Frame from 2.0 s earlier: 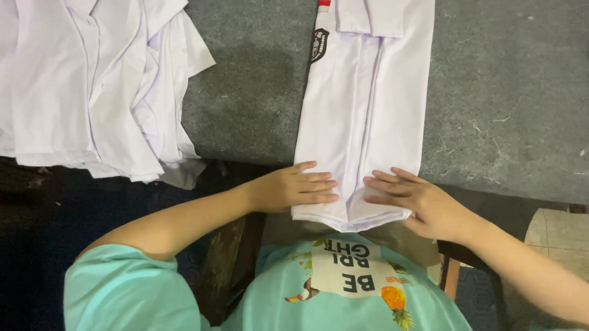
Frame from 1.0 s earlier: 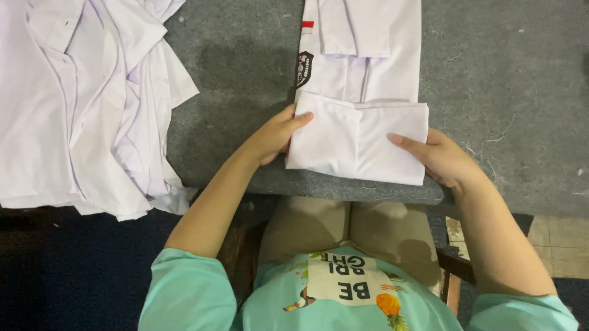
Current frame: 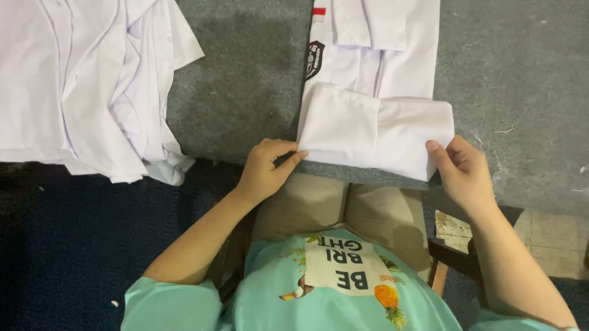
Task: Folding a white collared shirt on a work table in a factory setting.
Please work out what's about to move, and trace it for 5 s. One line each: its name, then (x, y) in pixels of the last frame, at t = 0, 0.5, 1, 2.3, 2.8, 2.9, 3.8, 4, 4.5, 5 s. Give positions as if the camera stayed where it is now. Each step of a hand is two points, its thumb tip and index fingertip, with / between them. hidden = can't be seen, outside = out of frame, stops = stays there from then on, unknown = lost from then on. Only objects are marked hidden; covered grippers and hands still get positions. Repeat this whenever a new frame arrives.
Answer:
left hand: (305, 157)/(306, 153) (309, 162)/(307, 148) (318, 100)/(313, 103) (298, 157)/(300, 150) (296, 152)/(299, 152) (303, 162)/(303, 161) (301, 161)/(300, 163) (302, 159)/(303, 158) (303, 147)/(300, 131) (362, 159)/(365, 122)
right hand: (434, 144)/(425, 141) (422, 154)/(422, 136) (439, 113)/(444, 101) (435, 170)/(426, 169) (435, 162)/(434, 183) (435, 161)/(436, 183) (429, 174)/(436, 193) (428, 174)/(434, 192) (449, 168)/(455, 161) (364, 160)/(366, 121)

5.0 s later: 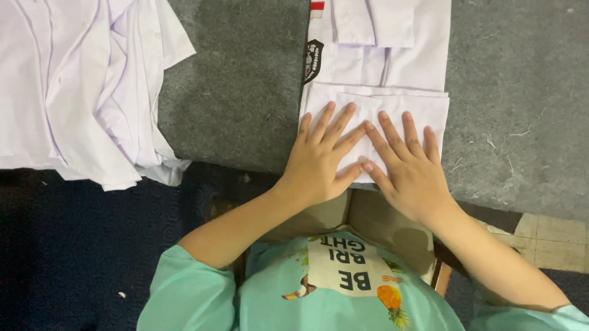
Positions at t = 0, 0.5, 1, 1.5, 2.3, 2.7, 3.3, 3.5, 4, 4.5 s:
white collared shirt with red flag patch: (377, 83) (376, 75) (376, 59) (377, 55) (377, 64) stops
left hand: (363, 164)/(368, 125) (353, 123)/(343, 83) (315, 99)/(305, 89) (307, 92)/(303, 80) (315, 86)/(312, 74) (307, 101)/(300, 92) (379, 129)/(390, 99) (378, 131)/(388, 95) (385, 161)/(386, 117) (372, 151)/(381, 113)
right hand: (366, 166)/(368, 123) (390, 128)/(392, 94) (433, 112)/(440, 115) (438, 93)/(430, 99) (439, 94)/(446, 86) (440, 114)/(445, 111) (386, 129)/(393, 96) (381, 130)/(389, 95) (372, 142)/(385, 94) (375, 139)/(385, 91)

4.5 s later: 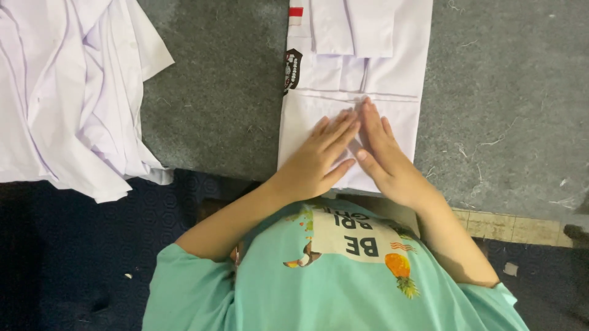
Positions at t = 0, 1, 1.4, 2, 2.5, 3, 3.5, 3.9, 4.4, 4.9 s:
white collared shirt with red flag patch: (354, 85) (356, 83) (357, 90) (356, 113) (357, 112) (355, 124) (356, 125) (373, 73) (364, 31) (362, 37)
left hand: (352, 161)/(361, 126) (313, 191)/(322, 165) (301, 187)/(308, 176) (284, 192)/(298, 187) (287, 170)/(310, 148) (289, 177)/(308, 168) (287, 178)/(300, 169) (300, 74)/(299, 74) (304, 11)/(295, 18) outside
right hand: (353, 154)/(364, 106) (374, 193)/(372, 167) (400, 195)/(391, 181) (414, 221)/(396, 201) (408, 188)/(396, 157) (416, 195)/(399, 175) (419, 185)/(407, 181) (457, 96)/(449, 94) (421, 19)/(418, 31) (419, 20)/(415, 32)

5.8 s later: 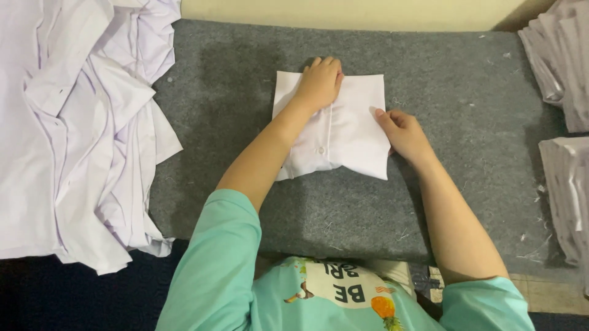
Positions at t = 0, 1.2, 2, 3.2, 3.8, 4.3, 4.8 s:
white collared shirt with red flag patch: (333, 124) (331, 127) (331, 127) (332, 128) (331, 130) (280, 120) (344, 116)
left hand: (341, 74)/(337, 77) (337, 78)/(331, 67) (286, 171)/(272, 155) (290, 161)/(275, 151) (295, 129)/(289, 139) (311, 54)/(306, 65) (312, 114)/(294, 110)
right hand: (376, 112)/(383, 133) (389, 166)/(391, 163) (312, 163)/(314, 130) (301, 181)/(319, 129) (313, 156)/(334, 118) (378, 111)/(354, 108) (403, 119)/(404, 125)

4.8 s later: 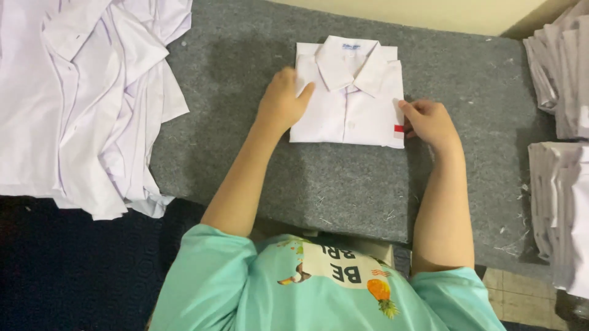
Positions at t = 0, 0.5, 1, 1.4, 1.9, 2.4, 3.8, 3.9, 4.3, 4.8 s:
white collared shirt with red flag patch: (348, 95) (345, 107) (343, 111) (343, 112) (340, 114) (341, 115) (342, 122) (341, 124) (341, 128) (339, 138)
left hand: (317, 88)/(300, 83) (293, 138)/(286, 138) (288, 147)/(283, 146) (289, 151)/(283, 152) (312, 154)/(311, 142) (312, 146)/(310, 143) (282, 162)/(279, 167) (283, 162)/(279, 167) (287, 163)/(277, 173) (291, 125)/(284, 126)
right hand: (403, 104)/(403, 111) (385, 137)/(400, 128) (383, 147)/(392, 141) (423, 136)/(423, 137) (427, 136)/(427, 158) (423, 137)/(417, 155) (391, 180)/(392, 182) (390, 181)/(389, 184) (388, 183)/(388, 194) (409, 149)/(410, 158)

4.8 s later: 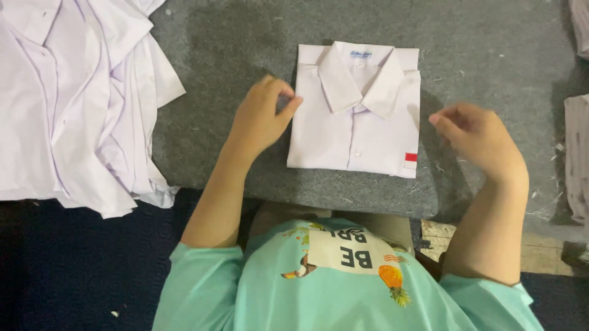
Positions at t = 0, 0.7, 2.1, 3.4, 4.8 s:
left hand: (301, 100)/(293, 100) (315, 69)/(312, 66) (326, 44)/(325, 38) (390, 149)/(401, 98) (306, 64)/(306, 77)
right hand: (435, 117)/(434, 126) (411, 68)/(407, 65) (428, 51)/(424, 61) (403, 57)/(403, 62) (415, 66)/(418, 78)

